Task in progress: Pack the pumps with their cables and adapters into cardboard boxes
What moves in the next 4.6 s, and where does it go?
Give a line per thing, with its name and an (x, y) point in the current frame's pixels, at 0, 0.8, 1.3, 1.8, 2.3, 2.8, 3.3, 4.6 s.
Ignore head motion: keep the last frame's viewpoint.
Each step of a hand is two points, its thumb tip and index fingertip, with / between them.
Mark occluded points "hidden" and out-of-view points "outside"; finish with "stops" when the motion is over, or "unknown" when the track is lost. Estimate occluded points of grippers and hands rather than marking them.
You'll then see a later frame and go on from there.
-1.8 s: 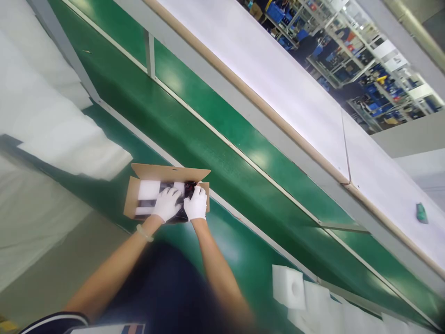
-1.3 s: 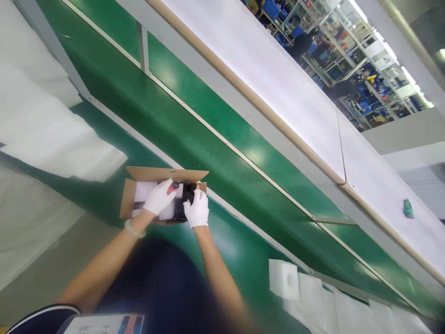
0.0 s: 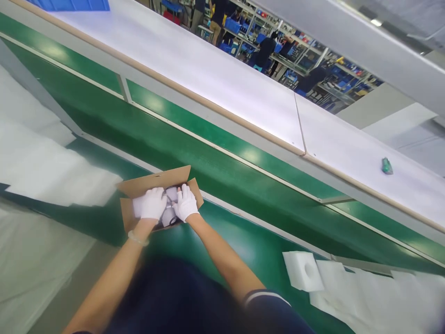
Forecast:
open brown cardboard box: (159, 200) (156, 202) (155, 203) (155, 202) (158, 205) (158, 208) (153, 213) (154, 198)
black pump cable with adapter and red plug: (171, 208) (172, 207) (173, 207) (178, 200) (182, 200) (179, 199) (169, 199) (168, 204)

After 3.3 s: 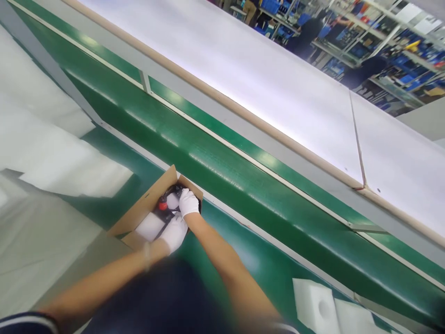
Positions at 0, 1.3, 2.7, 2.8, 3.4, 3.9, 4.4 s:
open brown cardboard box: (154, 213) (158, 199) (159, 200) (160, 201) (161, 203) (166, 193) (168, 195)
black pump cable with adapter and red plug: (174, 199) (173, 207) (182, 231) (186, 235) (181, 230) (190, 230) (184, 252)
left hand: (188, 235)/(191, 226) (157, 207)/(154, 188) (165, 233)/(170, 215) (165, 232)/(168, 217) (166, 232)/(172, 220) (177, 224)/(177, 218) (164, 212)/(165, 212)
right hand: (186, 195)/(187, 191) (186, 210)/(191, 194) (216, 246)/(210, 246) (205, 261)/(203, 271) (176, 213)/(180, 211) (198, 252)/(196, 238) (199, 255)/(203, 252)

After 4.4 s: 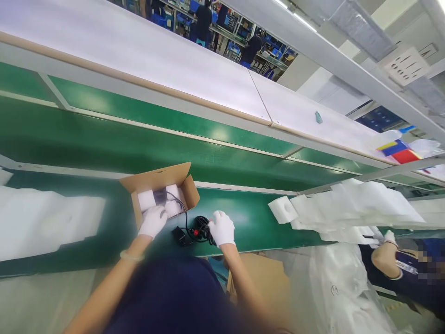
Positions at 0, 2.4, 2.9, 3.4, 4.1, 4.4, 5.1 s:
open brown cardboard box: (161, 196) hidden hidden hidden (155, 200) stops
black pump cable with adapter and red plug: (197, 231) (210, 220) (210, 220) (208, 234) (223, 214) (178, 219) (166, 217)

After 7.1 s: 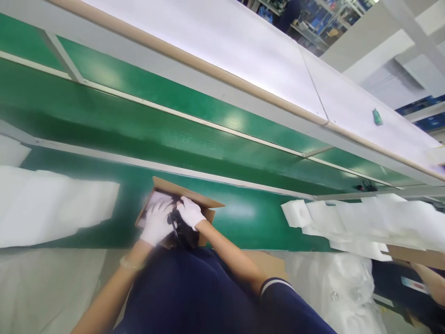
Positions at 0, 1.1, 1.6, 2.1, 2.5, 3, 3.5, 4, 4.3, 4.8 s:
open brown cardboard box: (177, 213) (174, 213) (171, 208) (160, 205) (164, 205) stops
black pump cable with adapter and red plug: (184, 228) (182, 220) (178, 218) (171, 224) (172, 217) (177, 218) (176, 218) (174, 213) (181, 216) (175, 216)
left hand: (174, 218)/(176, 205) (178, 209)/(178, 198) (172, 210)/(176, 194) (167, 210)/(173, 195) (177, 207)/(178, 194) unknown

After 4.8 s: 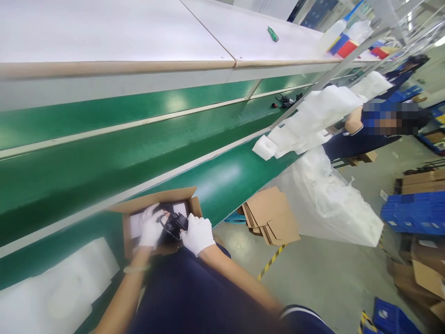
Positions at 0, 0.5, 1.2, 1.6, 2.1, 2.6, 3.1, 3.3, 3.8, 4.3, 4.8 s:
open brown cardboard box: (158, 221) (158, 222) (161, 224) (161, 230) (164, 231) (165, 230) (157, 234) (150, 239) (146, 242) stops
black pump cable with adapter and red plug: (174, 225) (175, 227) (171, 227) (182, 217) (192, 223) (192, 231) (185, 236) (177, 238) (176, 226) (175, 230) (176, 233)
left hand: (165, 214)/(166, 214) (161, 216)/(164, 215) (161, 239)/(160, 217) (181, 219)/(175, 212) (180, 223)/(187, 219) (192, 228)/(193, 226) (187, 229)/(187, 225) (177, 230)/(182, 224) (184, 232)/(187, 224) (187, 245)/(182, 220) (183, 243)/(177, 228)
right hand: (183, 230)/(191, 219) (190, 237)/(196, 227) (187, 208)/(193, 202) (195, 211)/(192, 203) (195, 228)/(199, 215) (201, 228)/(206, 216) (191, 229)/(188, 227) (180, 220)/(179, 215) (180, 228)/(187, 222) (177, 212)/(173, 201) (167, 219)/(161, 204)

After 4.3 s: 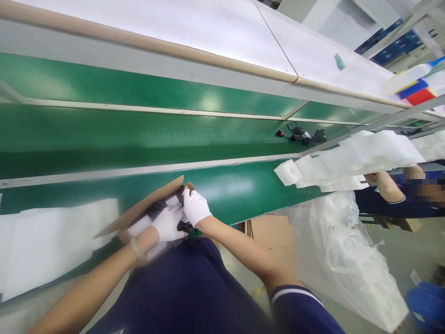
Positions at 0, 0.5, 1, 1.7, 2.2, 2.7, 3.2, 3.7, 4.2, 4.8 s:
black pump cable with adapter and red plug: (181, 217) (180, 220) (179, 217) (179, 215) (180, 207) stops
left hand: (187, 235)/(189, 210) (184, 231)/(182, 215) (184, 230)/(180, 218) (183, 222)/(185, 216) (187, 217)/(187, 212) (189, 217)/(188, 210) (186, 218)/(184, 211) (183, 221)/(182, 216) (182, 224)/(184, 217) (185, 221)/(185, 219)
right hand: (188, 201)/(187, 189) (177, 204)/(176, 189) (180, 205)/(177, 195) (182, 210)/(173, 193) (186, 210)/(179, 189) (186, 204)/(181, 189) (186, 206)/(182, 190) (192, 215)/(179, 201) (192, 215)/(181, 205) (188, 211)/(180, 204)

